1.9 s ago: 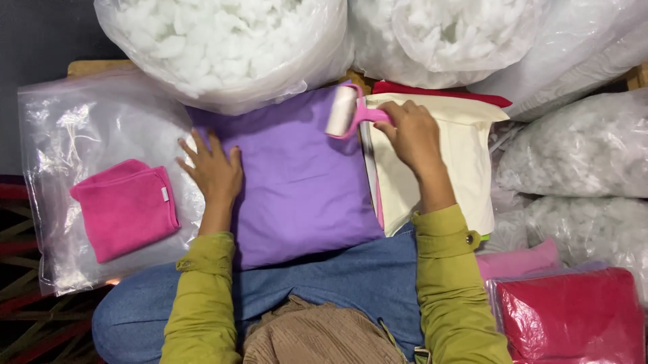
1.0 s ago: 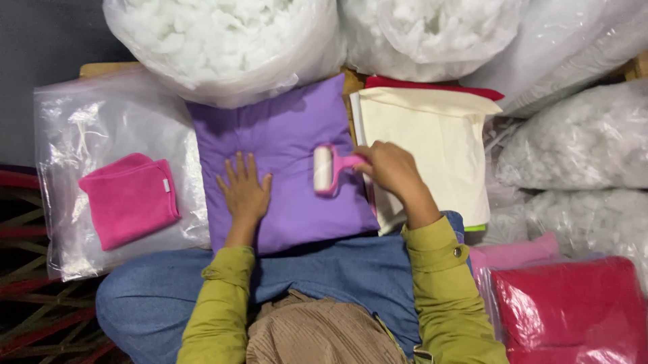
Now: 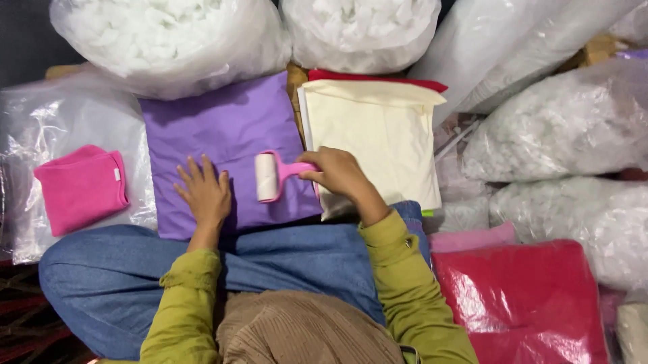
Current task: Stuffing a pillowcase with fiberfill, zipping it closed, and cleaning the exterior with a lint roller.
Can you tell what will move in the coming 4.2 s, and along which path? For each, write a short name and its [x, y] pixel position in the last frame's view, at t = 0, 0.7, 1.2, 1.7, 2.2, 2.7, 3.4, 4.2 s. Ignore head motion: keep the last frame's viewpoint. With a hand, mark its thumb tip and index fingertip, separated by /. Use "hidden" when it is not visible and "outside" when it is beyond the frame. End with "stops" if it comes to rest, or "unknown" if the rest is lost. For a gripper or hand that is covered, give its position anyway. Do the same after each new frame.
pink lint roller: [281, 172] [317, 166] [267, 143] [308, 111] [300, 138] [297, 203] [269, 146] [288, 110]
left hand: [226, 174]/[204, 157] [209, 193]/[186, 179] [243, 161]/[226, 138] [213, 141]/[196, 128] [237, 168]/[214, 149] [255, 199]/[240, 178] [240, 161]/[221, 140] [231, 139]/[216, 123]
right hand: [302, 178]/[300, 164] [332, 171]/[333, 159] [286, 150]/[286, 136] [318, 120]/[324, 110] [320, 146]/[323, 133] [313, 204]/[311, 192] [289, 155]/[289, 140] [299, 121]/[305, 110]

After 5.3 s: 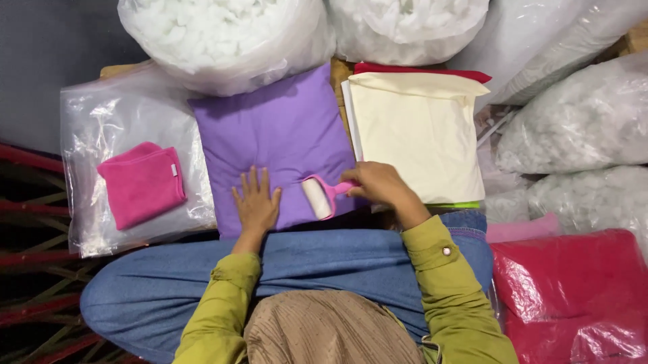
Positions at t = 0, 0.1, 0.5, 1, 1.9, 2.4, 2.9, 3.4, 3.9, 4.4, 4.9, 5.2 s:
pink lint roller: [329, 193] [366, 172] [355, 141] [307, 110] [355, 142] [350, 178] [312, 174] [341, 117] [325, 94] [328, 160] [381, 158] [350, 162]
left hand: [280, 190]/[265, 171] [251, 189]/[230, 173] [247, 175]/[226, 158] [261, 145]/[240, 123] [257, 178]/[238, 161] [263, 195]/[242, 175] [284, 183]/[270, 163] [244, 156]/[223, 141] [242, 132]/[220, 113] [270, 186]/[256, 168] [253, 188]/[231, 173] [260, 186]/[246, 168]
right hand: [348, 195]/[344, 183] [382, 177]/[381, 165] [373, 146]/[373, 135] [327, 125]/[327, 108] [374, 150]/[375, 138] [370, 186]/[370, 171] [333, 175]/[330, 161] [358, 121]/[358, 109] [342, 111]/[345, 93] [346, 166]/[348, 154] [399, 163]/[399, 150] [369, 162]/[368, 150]

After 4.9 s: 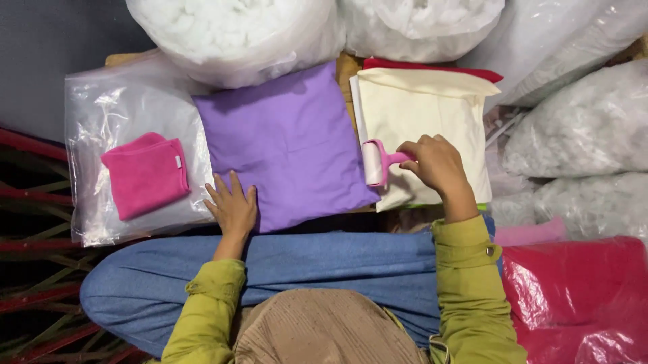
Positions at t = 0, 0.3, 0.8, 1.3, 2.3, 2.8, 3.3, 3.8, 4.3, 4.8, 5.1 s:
pink lint roller: [385, 161] [353, 165] [339, 108] [303, 108] [406, 149] stops
purple pillow: [286, 150] [286, 150] [286, 150] [286, 150] [286, 150] [286, 154] [286, 157] [284, 157] [279, 157] [294, 138] [274, 129]
left hand: [254, 189]/[232, 173] [261, 187]/[247, 168] [245, 152]/[224, 133] [270, 131]/[255, 110] [303, 166]/[285, 139] [271, 150]/[255, 130] [272, 140]/[255, 122] [284, 187]/[275, 169] [317, 224]/[298, 180] [243, 141]/[251, 141] [239, 146]/[249, 145]
right hand: [403, 167]/[403, 154] [373, 165]/[371, 152] [361, 119]/[361, 102] [324, 122]/[324, 106] [315, 154]/[325, 129] [300, 144]/[304, 123] [295, 122]/[301, 105] [306, 171]/[309, 153] [326, 164]/[332, 158] [341, 115]/[336, 104] [389, 98]/[381, 80]

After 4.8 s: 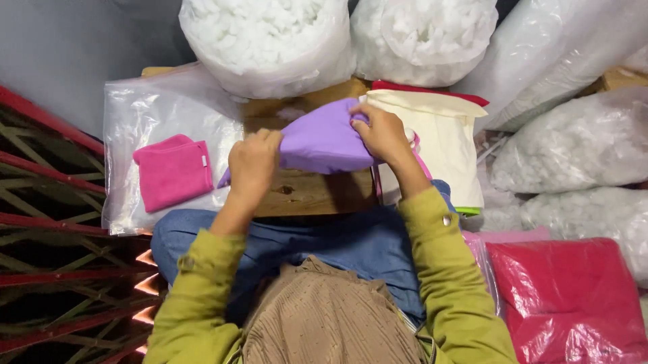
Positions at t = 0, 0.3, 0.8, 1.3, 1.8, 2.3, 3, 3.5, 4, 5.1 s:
purple pillow: [316, 142] [309, 125] [312, 173] [310, 181] [313, 168] [325, 152] [328, 129] [350, 141] [342, 143] [322, 165]
left hand: [274, 141]/[280, 141] [283, 136]/[290, 136] [309, 182]/[297, 164] [302, 174]/[290, 157] [308, 183]/[304, 180] [283, 197]/[289, 142] [304, 122]/[307, 119] [311, 156]/[310, 136] [271, 125]/[270, 121] [311, 160]/[298, 142]
right hand: [356, 124]/[352, 115] [399, 105]/[393, 91] [322, 172]/[328, 153] [318, 167]/[326, 146] [326, 192]/[327, 190] [380, 104]/[374, 110] [364, 119]/[358, 103] [347, 143]/[348, 131] [351, 175]/[336, 139] [326, 148]/[332, 133]

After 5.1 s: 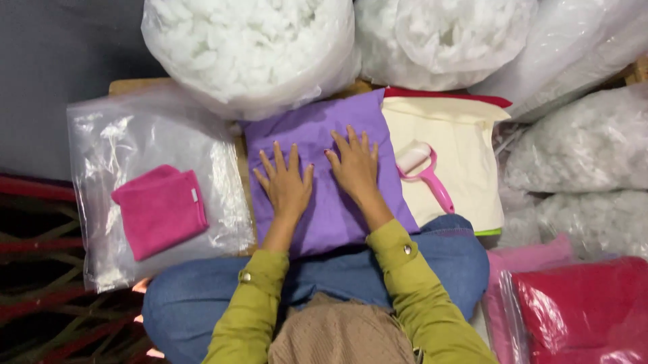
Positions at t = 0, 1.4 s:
purple pillow: [324, 174] [401, 168]
left hand: [312, 168]/[295, 147] [359, 170]/[358, 150]
right hand: [327, 153]/[334, 134] [445, 163]/[443, 151]

